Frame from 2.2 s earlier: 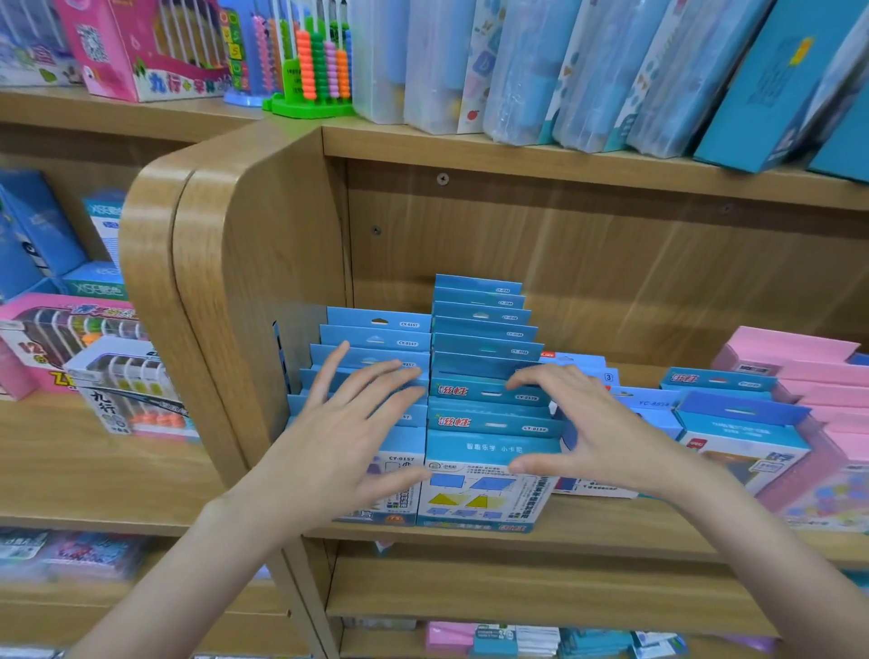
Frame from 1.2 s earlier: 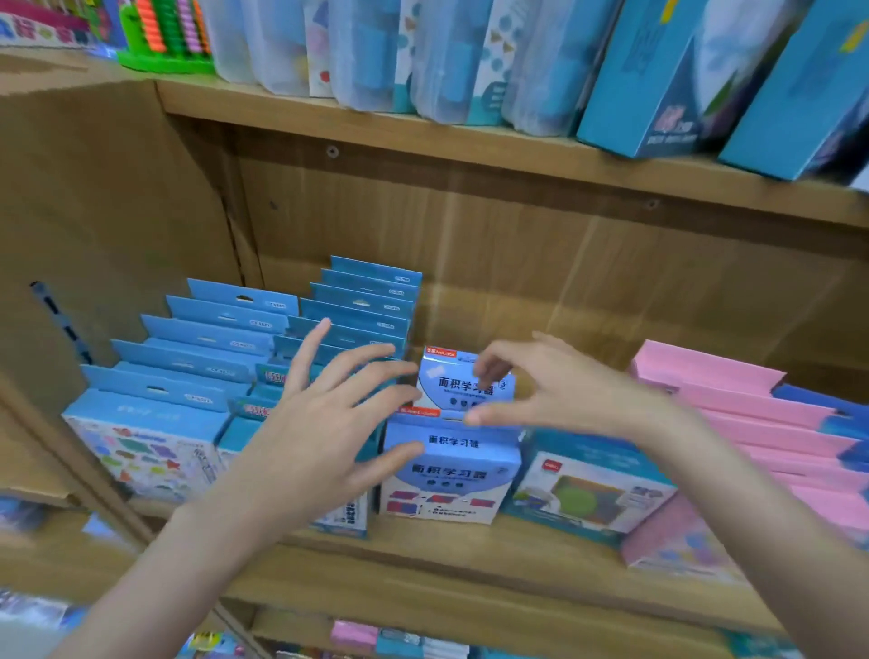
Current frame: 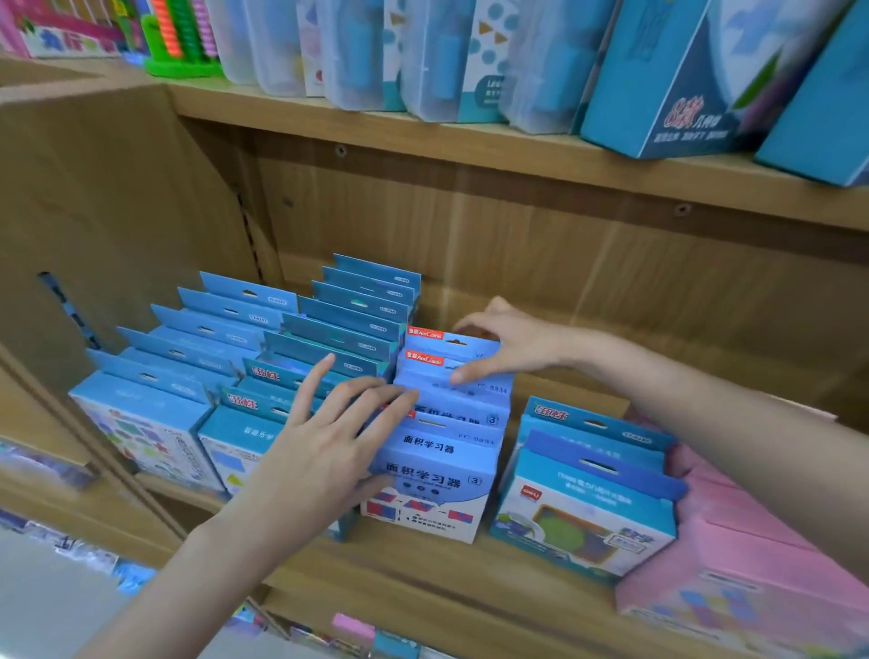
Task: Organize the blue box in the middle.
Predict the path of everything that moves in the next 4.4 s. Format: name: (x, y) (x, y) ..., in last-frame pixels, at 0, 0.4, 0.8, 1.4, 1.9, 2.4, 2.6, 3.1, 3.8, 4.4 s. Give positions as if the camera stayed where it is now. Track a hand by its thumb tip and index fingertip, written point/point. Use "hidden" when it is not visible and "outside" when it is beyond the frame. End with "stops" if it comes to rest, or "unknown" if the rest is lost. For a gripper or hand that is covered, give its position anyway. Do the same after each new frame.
row of periwinkle boxes with red labels: (439, 459) (435, 473) (428, 486) (422, 484) (417, 494) (413, 496) (412, 497) (417, 489) (420, 491) (399, 496)
left hand: (384, 487)/(405, 393) (406, 467)/(405, 419) (398, 492)/(405, 430) (365, 497)/(368, 446) (364, 503)/(354, 462) (366, 497)/(355, 464) (366, 502)/(356, 463) (360, 510)/(343, 444) (357, 514)/(341, 431) (328, 521)/(336, 436)
right hand: (446, 384)/(448, 332) (437, 405)/(461, 410) (424, 424)/(452, 425) (429, 430)/(434, 411) (418, 439)/(433, 409) (425, 448)/(425, 419) (419, 448)/(424, 418) (422, 432)/(422, 415) (398, 437)/(403, 402) (399, 547)/(379, 415)

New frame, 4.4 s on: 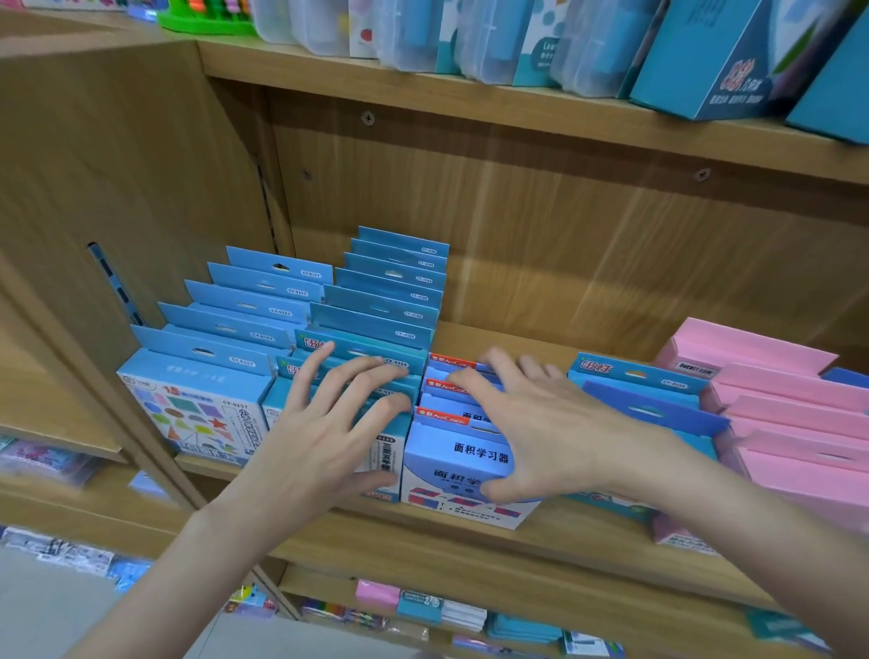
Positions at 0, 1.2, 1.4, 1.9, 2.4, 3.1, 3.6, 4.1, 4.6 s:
row of periwinkle boxes with red labels: (464, 451) (466, 449) (467, 447) (463, 456) (468, 450) (474, 437) (482, 442) (504, 445) (499, 446)
pair of teal math kit boxes: (649, 421) (649, 421) (649, 421) (649, 421) (649, 421) (649, 421) (649, 421) (656, 471) (663, 504)
left hand: (389, 483)/(395, 400) (405, 479)/(397, 394) (406, 482)/(398, 398) (417, 479)/(399, 401) (419, 471)/(399, 400) (426, 476)/(408, 398) (437, 478)/(423, 400) (516, 490)/(496, 429) (513, 500)/(503, 443)
right hand: (474, 496)/(440, 377) (448, 490)/(430, 332) (459, 494)/(446, 328) (467, 500)/(447, 342) (462, 507)/(442, 341) (469, 483)/(451, 324) (556, 461)/(540, 304) (625, 479)/(584, 355) (623, 510)/(575, 377)

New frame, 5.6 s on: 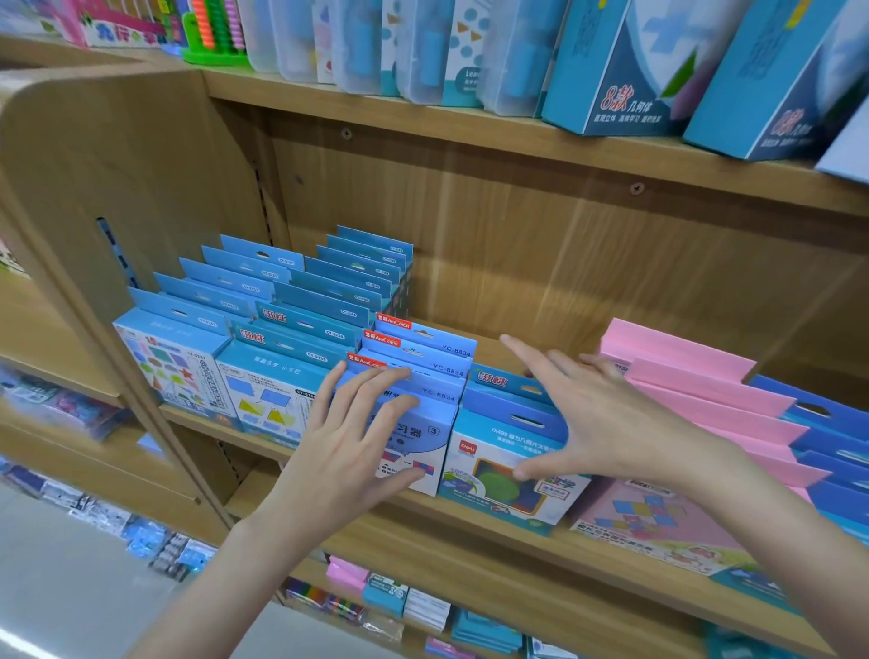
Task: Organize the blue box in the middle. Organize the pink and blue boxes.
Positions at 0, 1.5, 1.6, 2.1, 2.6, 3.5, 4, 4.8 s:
pair of teal math kit boxes: (513, 455) (427, 434) stops
row of pink boxes: (672, 489) (638, 485) (638, 483) (679, 499) (664, 489) (661, 487) (662, 488) (671, 489)
left hand: (428, 459)/(409, 403) (580, 510)/(561, 408) (601, 508)/(568, 405) (634, 511)/(619, 421) (641, 508)/(623, 422) (666, 499)/(618, 423) (668, 499)/(622, 419) (674, 502)/(628, 402)
right hand: (505, 476)/(499, 329) (693, 545)/(674, 411) (694, 546)/(672, 409) (748, 507)/(693, 393) (702, 397)/(704, 392) (693, 356)/(675, 325) (686, 379)/(659, 377) (701, 367)/(675, 366)

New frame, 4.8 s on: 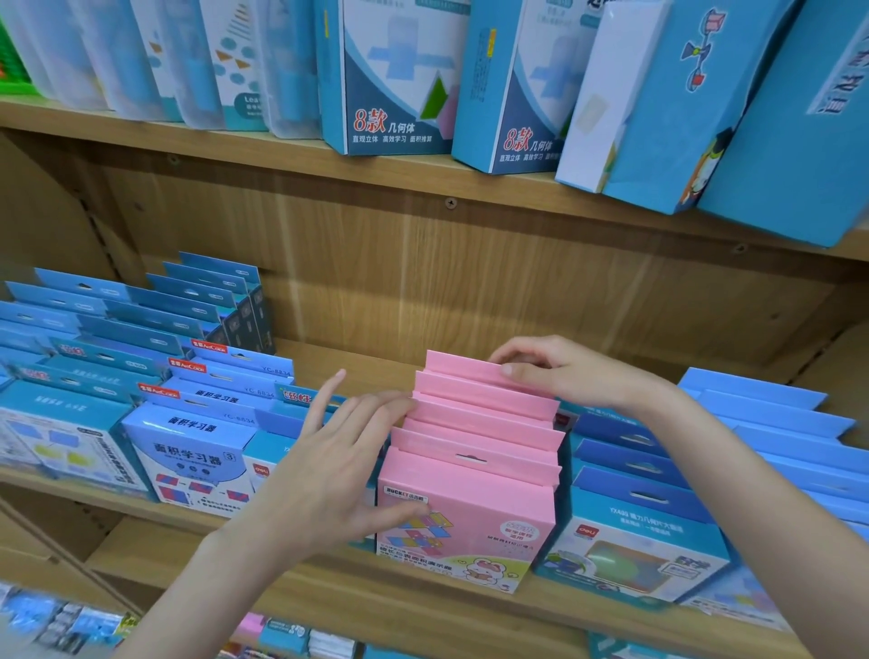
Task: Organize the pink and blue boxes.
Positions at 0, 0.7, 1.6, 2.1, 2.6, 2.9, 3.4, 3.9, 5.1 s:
row of pink boxes: (470, 489) (469, 490) (475, 489) (462, 479) (453, 483) (455, 480) (469, 481) (458, 480) (458, 480)
row of teal boxes with dark blue tabs: (638, 523) (638, 523) (625, 523) (609, 523) (583, 533) (582, 533) (596, 523) (588, 518) (583, 518)
left hand: (438, 503)/(418, 408) (408, 500)/(390, 428) (486, 540)/(487, 488) (530, 534)/(503, 484) (525, 532)/(500, 481) (528, 533)/(503, 480) (555, 512)/(536, 463) (581, 512)/(561, 467) (591, 515)/(560, 475)
right hand: (496, 368)/(480, 369) (543, 402)/(526, 372) (615, 562)/(623, 438) (633, 566)/(605, 438) (608, 570)/(582, 447) (605, 569)/(582, 441) (665, 427)/(655, 411) (650, 435)/(636, 431) (619, 419)/(608, 426)

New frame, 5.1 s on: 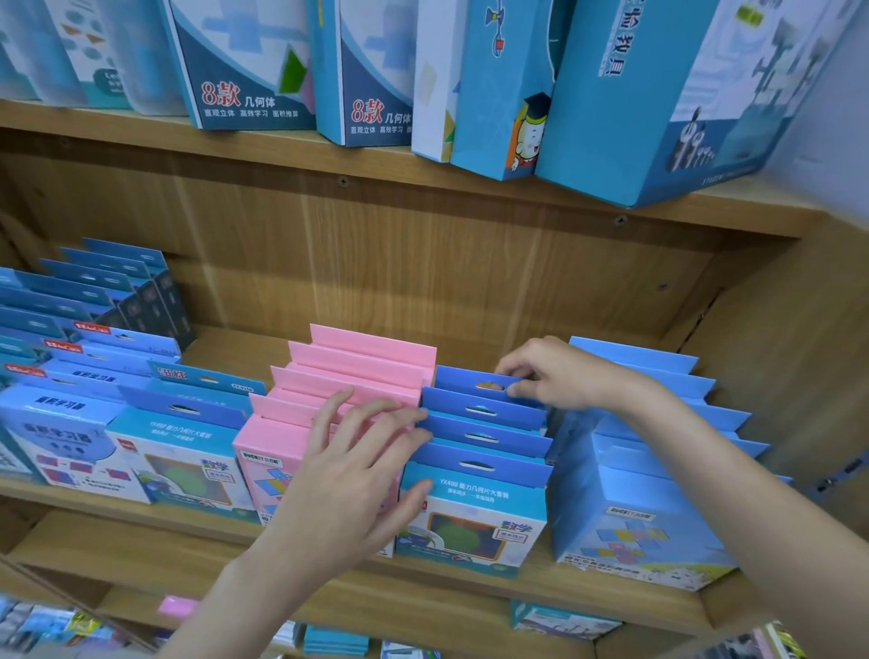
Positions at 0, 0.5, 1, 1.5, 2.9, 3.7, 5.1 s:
row of periwinkle boxes with red labels: (71, 424) (71, 424) (71, 424) (71, 424) (71, 424) (71, 424) (67, 405)
left hand: (433, 474)/(423, 441) (419, 470)/(420, 435) (397, 515)/(407, 480) (395, 510)/(411, 476) (404, 506)/(413, 475) (412, 503)/(412, 467) (102, 485)/(98, 436)
right hand: (500, 388)/(491, 395) (503, 386)/(489, 382) (524, 533)/(514, 510) (519, 524)/(496, 477) (519, 523)/(487, 479) (459, 408)/(453, 396) (98, 373)/(126, 322)

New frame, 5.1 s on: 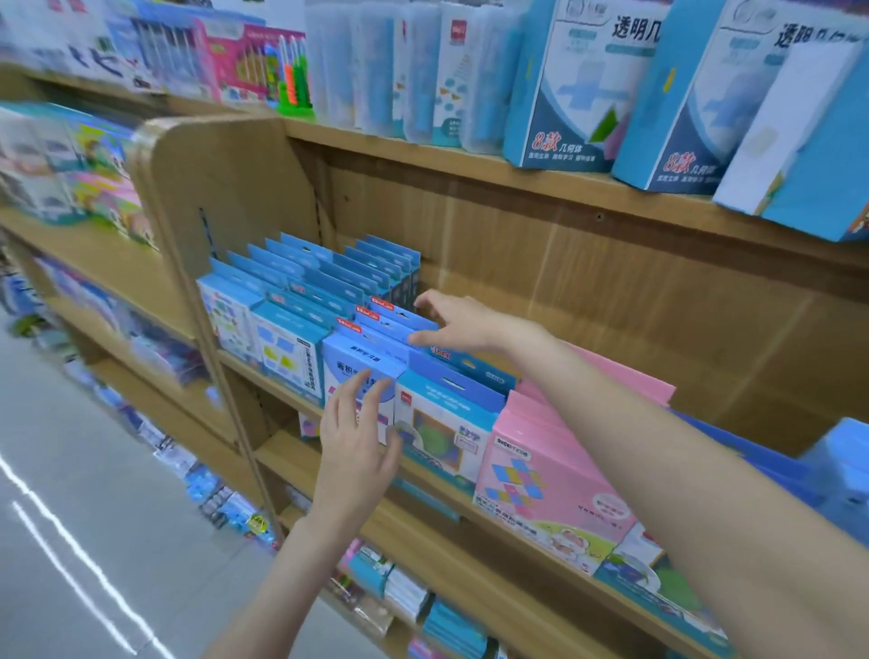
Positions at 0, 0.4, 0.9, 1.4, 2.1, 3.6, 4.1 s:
row of periwinkle boxes with red labels: (369, 356) (361, 357) (363, 359) (397, 347) stops
row of teal boxes with dark blue tabs: (665, 577) (665, 577) (665, 577) (665, 577) (665, 577) (665, 577) (712, 547)
row of light blue boxes: (842, 469) (842, 469) (842, 469) (842, 469) outside outside outside
left hand: (392, 422)/(389, 385) (410, 426)/(390, 370) (382, 420)/(376, 369) (390, 415)/(379, 371) outside outside/(850, 490) (780, 613)/(831, 460)
right hand: (403, 339)/(415, 304) (377, 361)/(389, 320) (379, 343)/(391, 320) (493, 320)/(495, 293) outside outside outside

